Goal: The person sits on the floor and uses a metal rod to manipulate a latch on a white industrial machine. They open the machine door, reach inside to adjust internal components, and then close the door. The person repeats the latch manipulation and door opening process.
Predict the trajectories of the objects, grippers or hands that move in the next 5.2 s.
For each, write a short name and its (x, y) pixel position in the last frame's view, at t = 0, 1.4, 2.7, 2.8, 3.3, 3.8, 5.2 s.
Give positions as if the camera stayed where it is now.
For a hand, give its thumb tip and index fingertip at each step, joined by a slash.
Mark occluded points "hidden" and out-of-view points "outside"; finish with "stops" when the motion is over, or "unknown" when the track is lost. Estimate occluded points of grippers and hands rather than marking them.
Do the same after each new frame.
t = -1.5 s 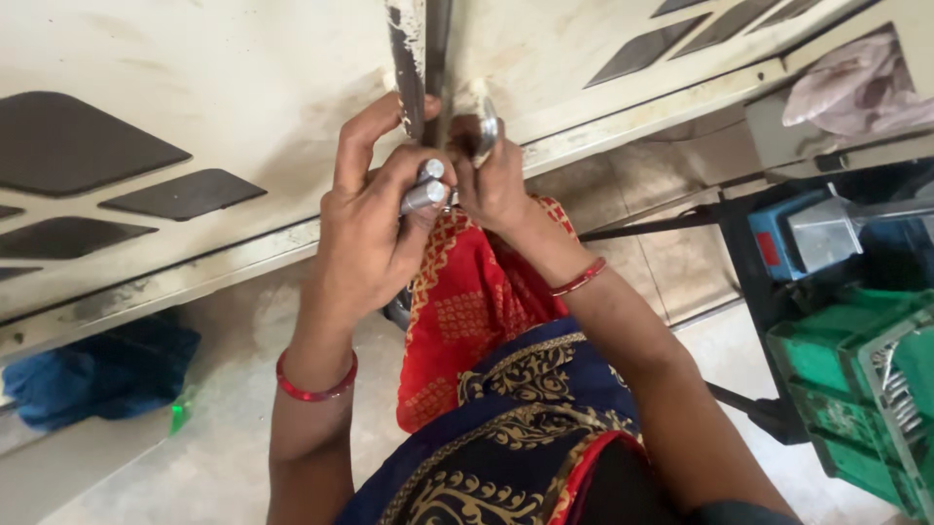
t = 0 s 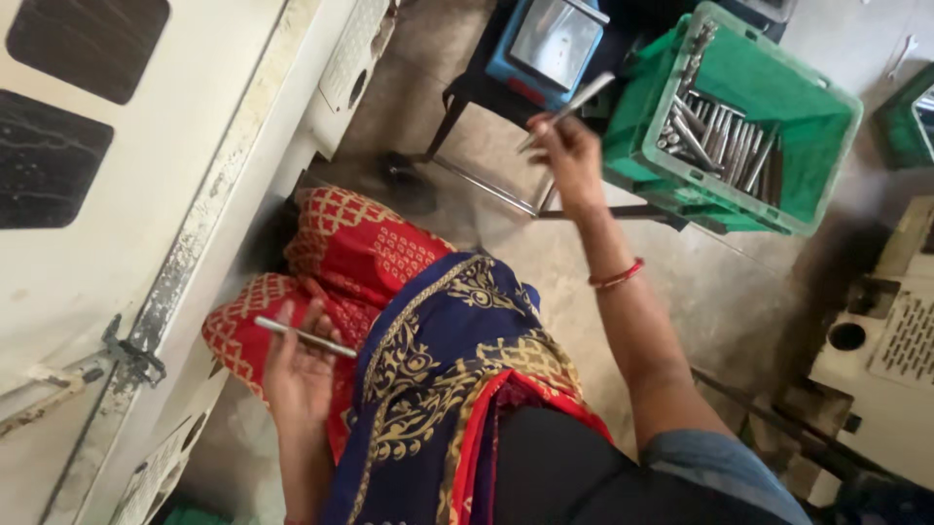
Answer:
steel rod: (566, 112) (590, 14) (588, 15) (595, 13) (484, 152) (362, 305) (309, 333)
steel rod: (306, 337) (304, 346) (300, 343) (299, 343) (325, 281) (367, 272) (581, 28)
left hand: (286, 334)/(288, 304) (287, 337)/(287, 310) (285, 337)/(282, 309) (282, 336)/(281, 308) (303, 276)/(316, 249) (347, 284)/(361, 260) (281, 313)/(293, 298)
right hand: (540, 131)/(533, 129) (562, 37)/(575, 28) (569, 15)/(587, 9) (567, 15)/(595, 5) (466, 189)/(461, 177) (391, 305)/(386, 285) (560, 39)/(576, 30)

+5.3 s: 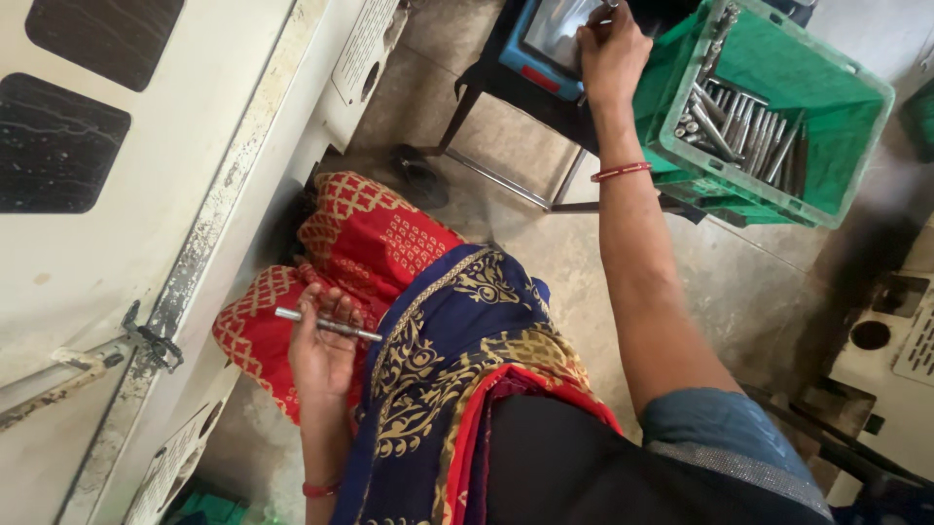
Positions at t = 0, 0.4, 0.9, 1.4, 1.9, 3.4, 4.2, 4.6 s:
steel rod: (328, 325) (331, 323) (331, 321) (331, 322) (330, 315) (329, 326) (284, 351) (270, 361)
steel rod: (603, 17) (597, 7) (605, 8) (647, 48) (566, 95) (588, 108) (282, 335) (267, 363)
left hand: (302, 303)/(315, 289) (304, 303)/(316, 289) (304, 302)/(316, 287) (307, 299)/(318, 285) (307, 301)/(315, 283) (305, 305)/(316, 289) (266, 333)/(272, 309) (249, 337)/(269, 322)
right hand: (582, 28)/(599, 19) (576, 20)/(593, 9) (589, 14)/(599, 6) (635, 48)/(627, 40) (556, 112)/(555, 108) (560, 111)/(566, 105) (305, 339)/(266, 323) (296, 354)/(280, 344)

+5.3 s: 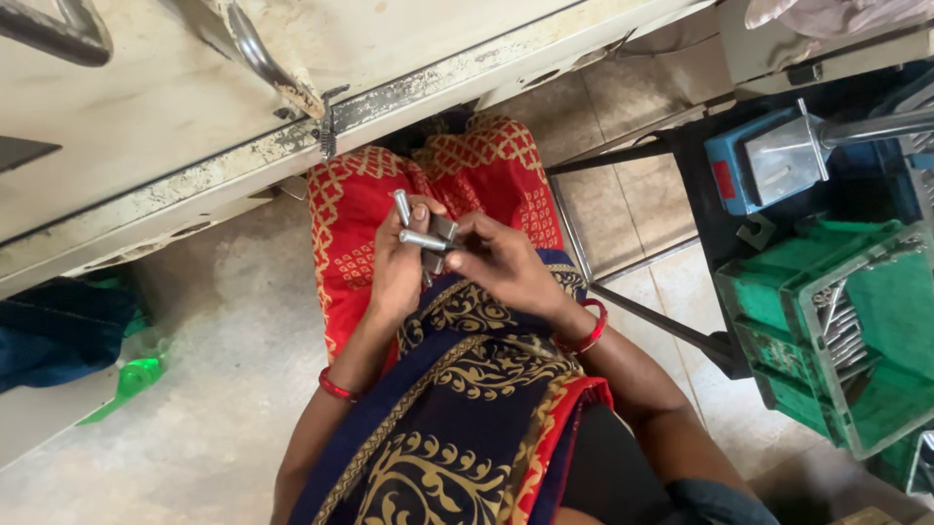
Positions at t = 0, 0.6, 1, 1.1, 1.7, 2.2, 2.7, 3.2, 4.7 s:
steel rod: (409, 222) (403, 224) (395, 236) (399, 238) (421, 253) (423, 247) (410, 250) (409, 253) (718, 245)
steel rod: (433, 244) (446, 264) (442, 215) (442, 218) (449, 233) (469, 224) (461, 223) (452, 231) hidden
small metal snap gauge: (441, 241) (444, 245) (411, 217) (409, 215) (344, 201) (350, 214) (405, 246) (414, 253) (759, 257)
left hand: (419, 207)/(436, 214) (417, 211)/(433, 218) (397, 215)/(397, 198) (393, 211)/(394, 191) (326, 205)/(341, 201) (325, 204)/(339, 185) (386, 216)/(412, 217) (396, 221)/(426, 227) (464, 238)/(475, 230)
right hand: (452, 264)/(452, 245) (438, 270)/(462, 256) (424, 246)/(420, 226) (426, 251)/(422, 234) (438, 297)/(418, 245) (442, 255)/(432, 244) (435, 255)/(430, 242) (430, 262)/(430, 249) (770, 247)/(764, 244)

